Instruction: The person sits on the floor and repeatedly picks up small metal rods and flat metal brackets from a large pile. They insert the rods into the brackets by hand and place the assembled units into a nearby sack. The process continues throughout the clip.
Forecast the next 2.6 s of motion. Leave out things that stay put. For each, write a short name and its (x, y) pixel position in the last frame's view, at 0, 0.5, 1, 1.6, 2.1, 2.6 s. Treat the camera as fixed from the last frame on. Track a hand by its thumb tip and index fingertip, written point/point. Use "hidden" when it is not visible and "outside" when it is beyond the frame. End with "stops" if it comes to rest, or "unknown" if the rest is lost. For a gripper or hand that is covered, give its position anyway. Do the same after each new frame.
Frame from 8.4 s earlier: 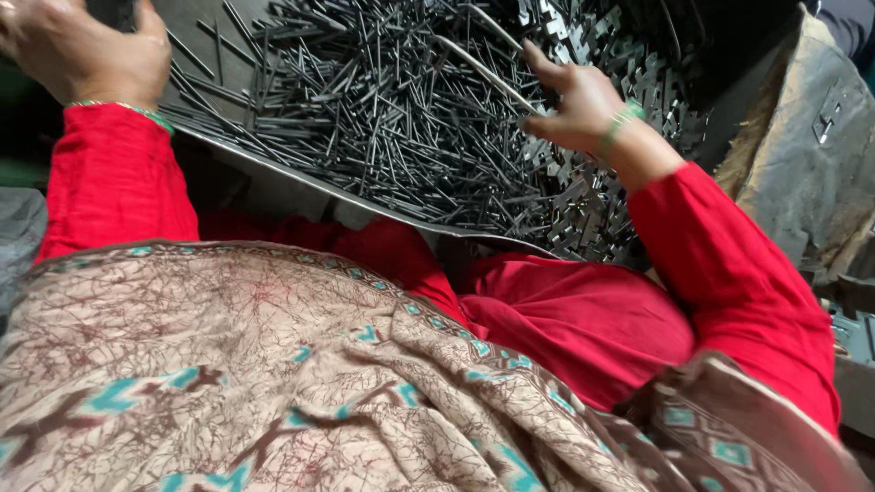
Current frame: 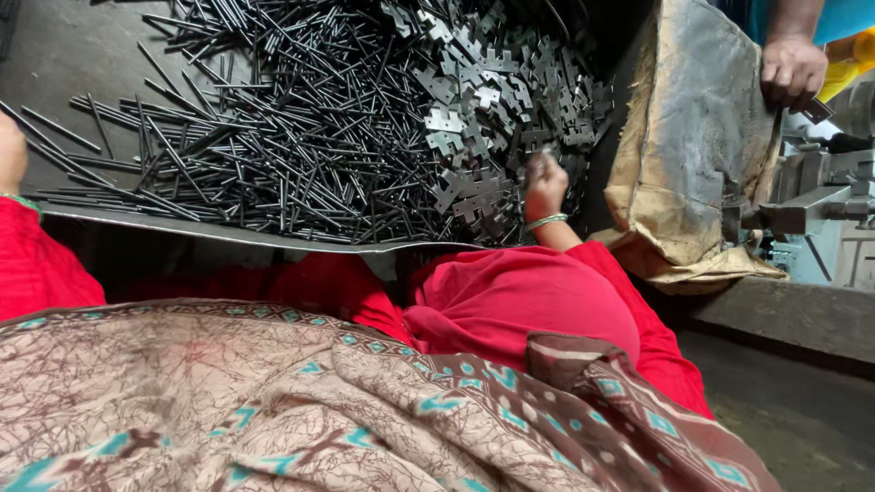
metal tongs: (539, 156) (562, 104) (561, 129) (464, 173) (346, 119) (126, 121)
right hand: (540, 165)/(530, 174) (578, 101)/(544, 106) (565, 126)/(553, 140) (466, 165)/(435, 153) (307, 96)/(272, 108) (115, 132)/(100, 142)

